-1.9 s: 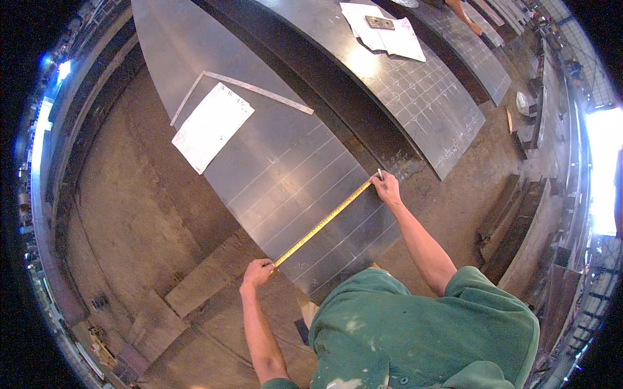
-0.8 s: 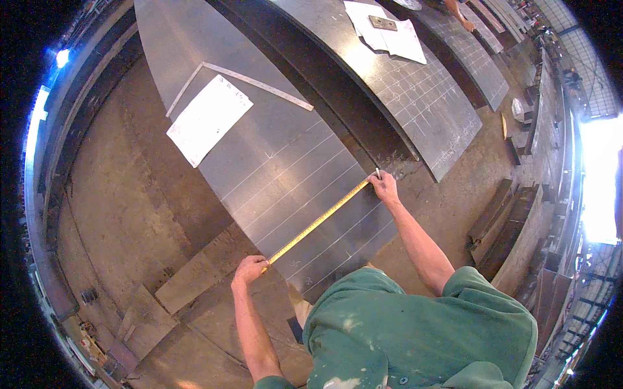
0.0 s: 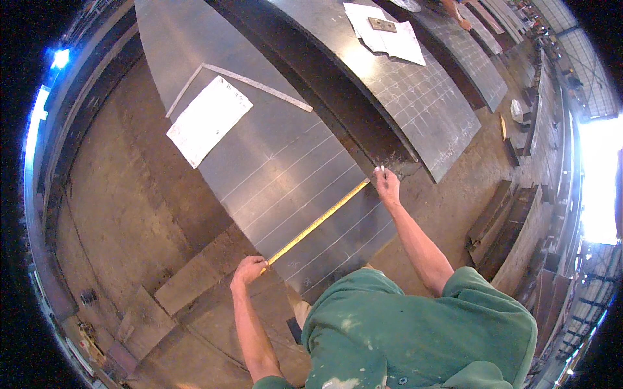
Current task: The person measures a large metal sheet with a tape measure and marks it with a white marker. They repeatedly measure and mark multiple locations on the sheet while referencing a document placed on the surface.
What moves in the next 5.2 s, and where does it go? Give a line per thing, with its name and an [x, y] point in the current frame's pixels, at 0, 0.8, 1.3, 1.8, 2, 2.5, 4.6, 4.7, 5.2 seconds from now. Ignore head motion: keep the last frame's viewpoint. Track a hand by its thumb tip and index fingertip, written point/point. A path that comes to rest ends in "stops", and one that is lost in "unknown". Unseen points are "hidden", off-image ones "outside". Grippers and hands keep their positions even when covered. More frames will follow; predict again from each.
yellow tape measure: [316, 223] [311, 228] [311, 229] [311, 228] [312, 228] [312, 228] [346, 253] [348, 255] [345, 250]
white chalk marker: [380, 169] [313, 208] [313, 209] [312, 208] [312, 208] [312, 208] [400, 227] [399, 230] [397, 214]
left hand: [266, 265]/[264, 266] [266, 266]/[265, 267] [266, 265]/[265, 268] [266, 265]/[265, 268] [266, 265]/[265, 267] [267, 265]/[265, 268] [300, 303]/[299, 299] [301, 305]/[299, 301] [295, 295]/[292, 290]
right hand: [375, 170]/[376, 174] [309, 212]/[316, 208] [309, 213]/[317, 209] [309, 212]/[317, 209] [309, 212]/[317, 208] [309, 212]/[316, 208] [396, 222]/[392, 221] [393, 225]/[389, 223] [388, 213]/[392, 208]

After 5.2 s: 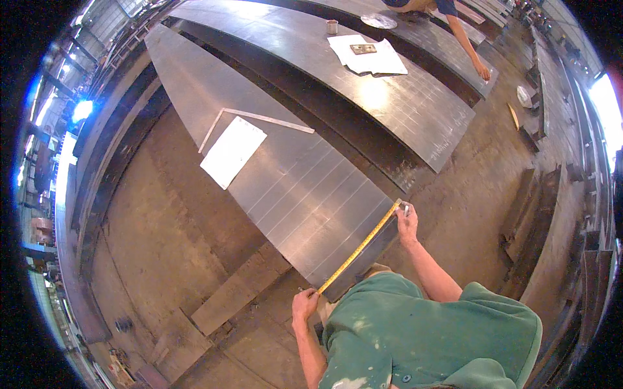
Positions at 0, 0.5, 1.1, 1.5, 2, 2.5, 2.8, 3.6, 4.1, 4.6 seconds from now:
yellow tape measure: [360, 248] [354, 244] [349, 243] [346, 244] stops
white chalk marker: [406, 209] [398, 200] [394, 196] [393, 196] [396, 196] [395, 196] [395, 188] [346, 225] stops
left hand: [317, 294]/[315, 292] [316, 284]/[316, 283] [308, 285]/[307, 284] stops
right hand: [397, 209]/[401, 204] [390, 201]/[397, 196] [385, 199]/[389, 198] [385, 198]/[390, 198] [387, 198]/[391, 198] [387, 196]/[392, 198] [390, 186]/[392, 192] [343, 229]/[349, 227] stops

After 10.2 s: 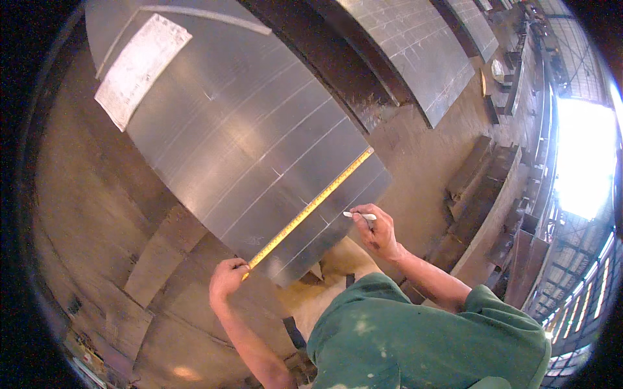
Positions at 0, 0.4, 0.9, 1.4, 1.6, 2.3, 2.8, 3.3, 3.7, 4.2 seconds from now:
yellow tape measure: [308, 209] [309, 195] [329, 171] [142, 269] [147, 315] [172, 329] [160, 228] [113, 248] [124, 246] [147, 273]
white chalk marker: [359, 216] [376, 200] [338, 214] hidden hidden hidden hidden hidden hidden hidden
left hand: [247, 268]/[247, 269] [250, 268]/[247, 260] [277, 262]/[274, 254] [228, 292]/[228, 286] [216, 317]/[216, 311] [218, 330]/[216, 324] [202, 310]/[202, 305] [171, 286]/[170, 279] [198, 298]/[199, 293] [209, 317]/[209, 313]
right hand: [356, 215]/[355, 212] [380, 194]/[371, 198] [328, 221]/[329, 213] [237, 317]/[233, 290] [225, 339]/[225, 314] [231, 336]/[229, 323] [213, 287]/[212, 278] [173, 271]/[176, 267] [180, 273]/[183, 266] [200, 300]/[204, 299]

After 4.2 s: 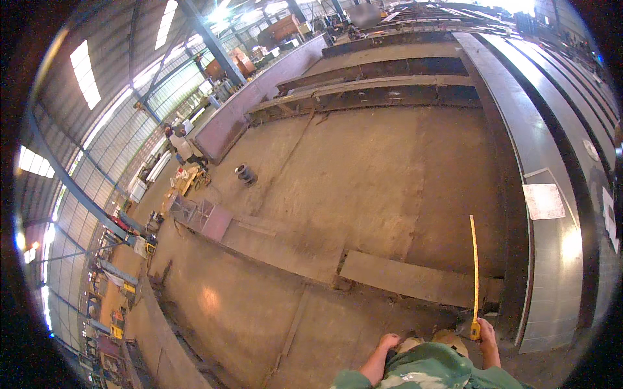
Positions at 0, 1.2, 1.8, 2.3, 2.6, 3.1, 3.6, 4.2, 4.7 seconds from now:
yellow tape measure: [476, 274] [501, 240] [572, 311] [559, 357] [552, 370] [554, 351] [547, 317] [552, 310] [548, 311]
white paper document: [543, 201] [543, 201] [540, 200] [557, 198] [601, 179] [604, 258] [576, 263] stops
left hand: [401, 338]/[400, 338] [402, 313]/[401, 312] [510, 191]/[507, 196] [538, 185]/[532, 188] [595, 165]/[595, 171] unknown
right hand: [480, 318]/[474, 322] [481, 300]/[473, 299] [546, 319]/[541, 317] [544, 346]/[536, 345] [546, 337]/[536, 336] [550, 301]/[542, 305] [545, 262]/[537, 265] [550, 258]/[541, 261] [544, 260]/[536, 263]

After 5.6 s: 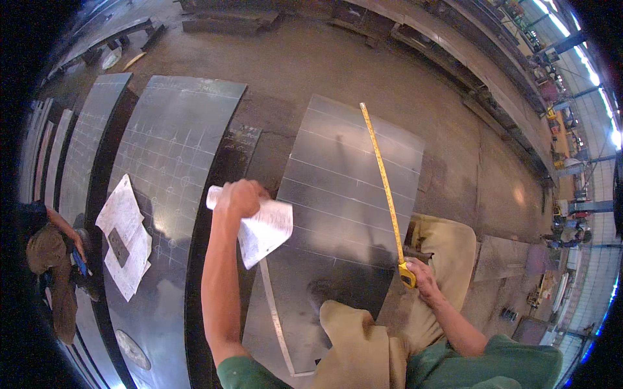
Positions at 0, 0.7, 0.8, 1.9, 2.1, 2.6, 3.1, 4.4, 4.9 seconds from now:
yellow tape measure: [386, 188] [383, 182] [383, 182] [360, 189] [360, 189] [371, 192] [354, 185] [390, 217] [413, 204]
white paper document: [259, 226] [278, 285] [278, 284] [240, 248] [191, 200] [206, 154] [210, 144] stops
left hand: [251, 200]/[264, 198] [275, 253]/[287, 246] [275, 251]/[286, 244] [208, 239]/[199, 232] [167, 189]/[161, 181] [181, 141]/[163, 132] [234, 156]/[209, 139] [209, 154]/[210, 157] [278, 175]/[280, 175]
right hand: [408, 265]/[402, 262] [407, 261]/[401, 258] [408, 261]/[402, 258] [406, 257]/[405, 251] [405, 259]/[403, 253] [407, 268]/[405, 264] [402, 263]/[399, 258] [526, 287]/[533, 279] [413, 261]/[404, 266]

